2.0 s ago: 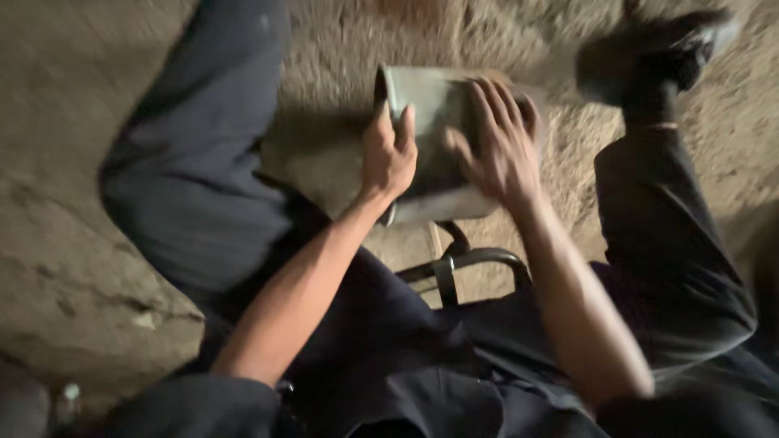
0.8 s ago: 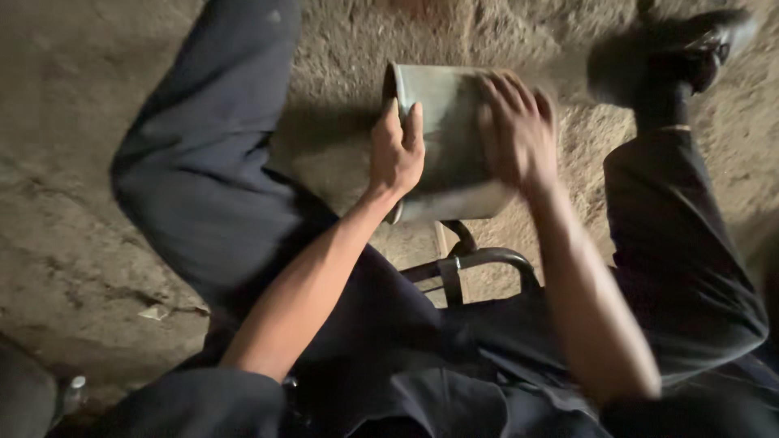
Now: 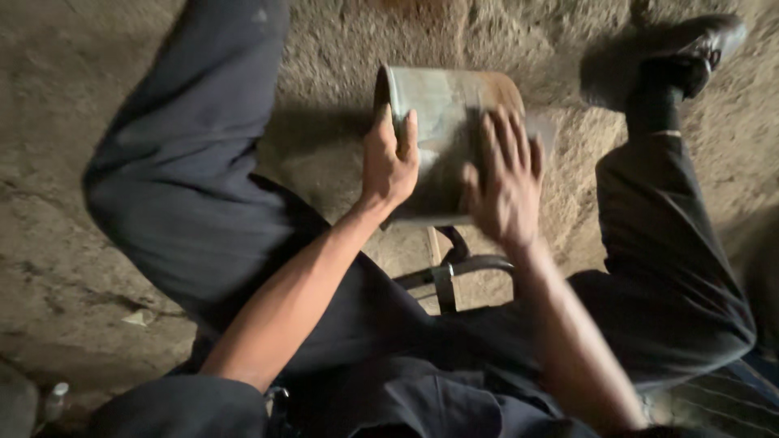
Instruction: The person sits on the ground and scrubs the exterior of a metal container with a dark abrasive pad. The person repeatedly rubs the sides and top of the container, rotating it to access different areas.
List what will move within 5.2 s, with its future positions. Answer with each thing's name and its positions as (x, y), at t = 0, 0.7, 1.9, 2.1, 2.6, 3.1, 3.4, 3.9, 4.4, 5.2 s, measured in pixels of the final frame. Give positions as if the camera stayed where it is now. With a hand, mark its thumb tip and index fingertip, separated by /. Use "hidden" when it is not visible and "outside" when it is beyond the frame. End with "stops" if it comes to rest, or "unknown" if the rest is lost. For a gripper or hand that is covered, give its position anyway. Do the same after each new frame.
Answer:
dark abrasive pad: (511, 148) (497, 100) (490, 90) (511, 112) (496, 96) (492, 91) (510, 169) (525, 136) (508, 102) (513, 166)
right hand: (467, 162)/(488, 115) (465, 78)/(473, 56) (454, 50)/(464, 88) (467, 120)/(484, 82) (465, 60)/(470, 65) (460, 66)/(457, 61) (461, 205)/(502, 146) (474, 161)/(510, 107) (467, 88)/(488, 64) (451, 211)/(504, 143)

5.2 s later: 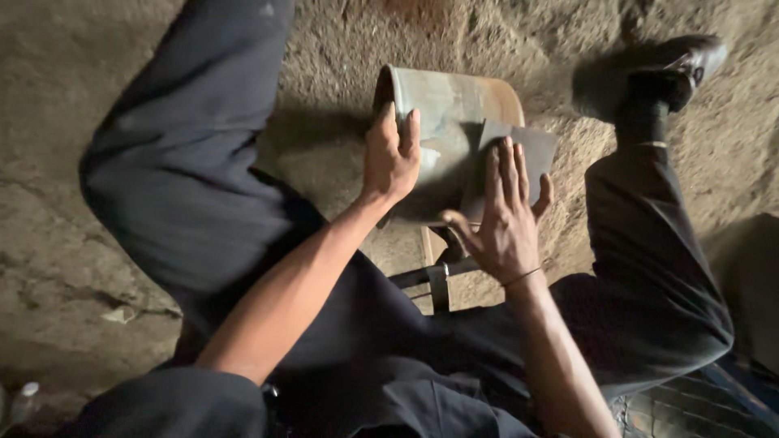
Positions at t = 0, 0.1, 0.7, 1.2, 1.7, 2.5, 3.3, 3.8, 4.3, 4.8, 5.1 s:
dark abrasive pad: (509, 167) (513, 149) (505, 148) (494, 172) (490, 165) (456, 110) (468, 105) (440, 100) (440, 100) (454, 116) (475, 140)
left hand: (415, 115)/(405, 118) (416, 116)/(407, 117) (414, 117)/(406, 122) (414, 117)/(406, 118) (411, 113)/(407, 118) (413, 110)/(410, 119) (416, 112)/(413, 100) (415, 109)/(419, 101) (412, 106)/(417, 105) (417, 114)/(414, 138) (412, 111)/(416, 122)
right hand: (447, 209)/(500, 145) (444, 181)/(497, 121) (441, 180)/(486, 118) (445, 211)/(484, 151) (438, 198)/(472, 141) (427, 98)/(451, 71) (439, 107)/(446, 78) (419, 65)/(436, 56) (434, 74)/(437, 54) (437, 102)/(452, 75) (435, 156)/(452, 104)

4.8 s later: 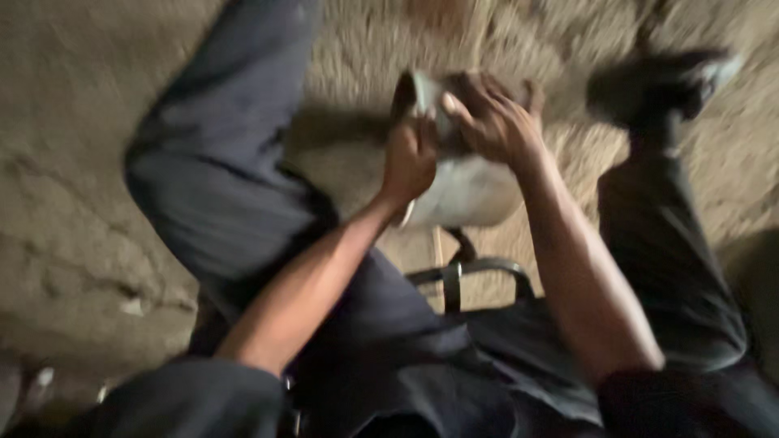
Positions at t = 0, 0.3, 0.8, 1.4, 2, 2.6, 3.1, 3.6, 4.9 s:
dark abrasive pad: (469, 119) (490, 143) (474, 112) (481, 108) (495, 118) (495, 126) (477, 105) (454, 111) (504, 115)
left hand: (434, 117)/(429, 140) (429, 114)/(433, 124) (431, 104)/(425, 118) (426, 104)/(423, 114) (426, 109)/(424, 123) (424, 108)/(422, 117) (423, 105)/(425, 108) (422, 108)/(426, 109) (413, 96)/(416, 107)
right hand: (454, 106)/(468, 81) (451, 158)/(469, 108) (450, 94)/(459, 70) (448, 97)/(462, 72) (443, 120)/(476, 72) (448, 139)/(471, 90) (446, 93)/(450, 65) (436, 98)/(431, 66) (487, 95)/(485, 63)

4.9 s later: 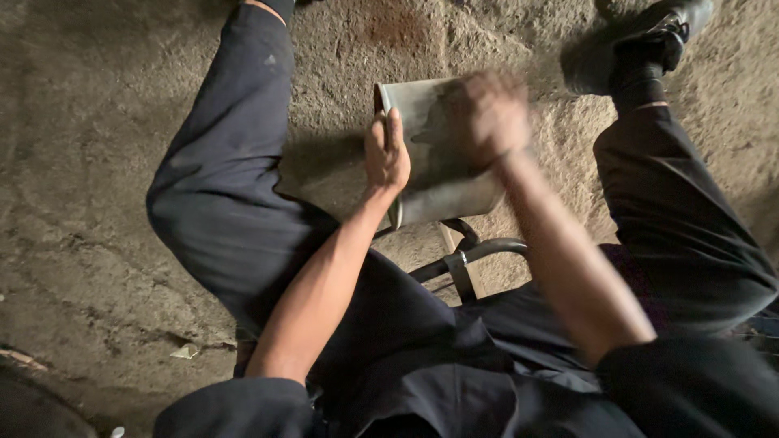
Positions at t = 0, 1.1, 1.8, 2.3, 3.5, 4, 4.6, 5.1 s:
dark abrasive pad: (482, 109) (433, 140) (485, 96) (481, 102) (481, 88) (473, 102) (471, 100) (474, 122)
left hand: (392, 111)/(399, 121) (388, 109)/(396, 134) (385, 109)/(394, 131) (390, 111)/(390, 132) (390, 112)/(389, 130) (388, 113)/(387, 127) (389, 113)/(388, 119) (384, 117)/(382, 129)
right hand: (461, 95)/(453, 67) (414, 131)/(418, 95) (469, 60)/(479, 72) (463, 67)/(468, 68) (466, 58)/(460, 60) (441, 71)/(448, 65) (427, 78)/(441, 75) (435, 125)/(450, 93)

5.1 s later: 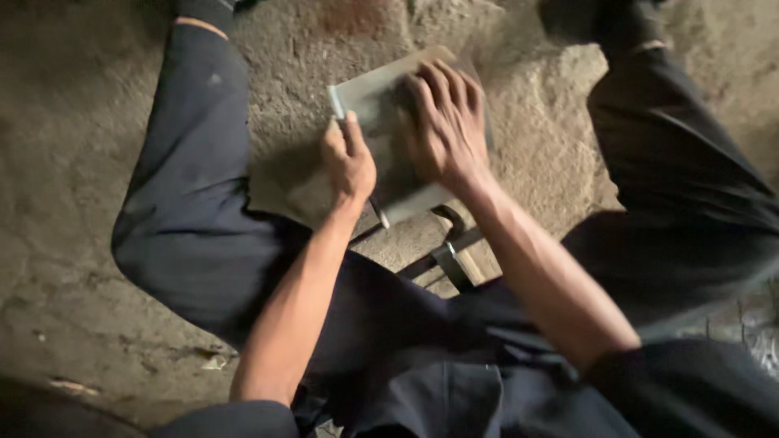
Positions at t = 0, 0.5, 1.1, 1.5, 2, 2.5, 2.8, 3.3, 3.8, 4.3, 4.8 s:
dark abrasive pad: (444, 107) (436, 142) (435, 138) (419, 91) (398, 87) (413, 84) (423, 92) (435, 132) (445, 90) (446, 131) (449, 116)
left hand: (351, 118)/(355, 129) (352, 120)/(357, 125) (355, 126)/(356, 126) (354, 115)/(359, 132) (356, 123)/(359, 133) (352, 126)/(357, 130) (350, 117)/(358, 125) (355, 145)/(346, 133) (355, 118)/(359, 134) (356, 124)/(361, 133) (356, 129)/(364, 144)
right hand: (404, 118)/(413, 81) (408, 167)/(418, 122) (401, 182)/(416, 125) (372, 112)/(382, 69) (360, 74)/(376, 64) (378, 83)/(394, 68) (388, 116)/(391, 72) (399, 130)/(416, 97) (401, 72)/(413, 65) (415, 126)/(419, 101) (411, 98)/(418, 91)

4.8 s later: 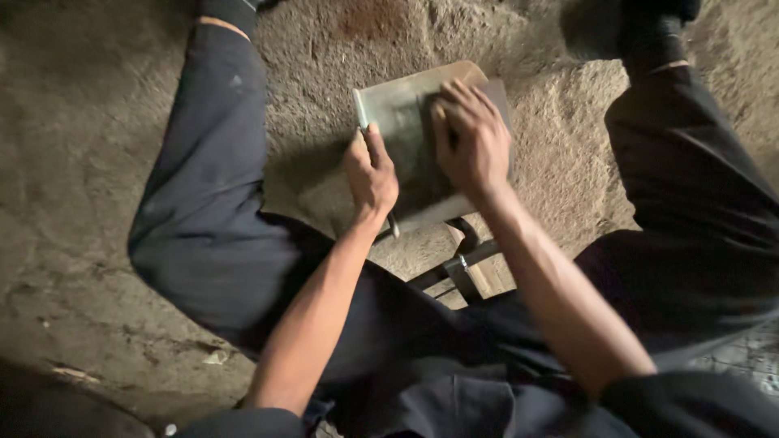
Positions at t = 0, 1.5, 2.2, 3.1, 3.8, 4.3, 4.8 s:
dark abrasive pad: (471, 125) (440, 83) (460, 90) (481, 95) (457, 82) (475, 89) (481, 112)
left hand: (374, 132)/(381, 147) (376, 124)/(382, 128) (379, 127)/(387, 132) (381, 134)/(390, 137) (379, 123)/(386, 133) (383, 128)/(390, 136) (387, 134)/(392, 145)
right hand: (434, 106)/(440, 98) (406, 57)/(430, 48) (428, 70)/(443, 69) (453, 80)/(462, 78) (431, 64)/(442, 56) (448, 69)/(454, 68) (453, 109)/(452, 99)

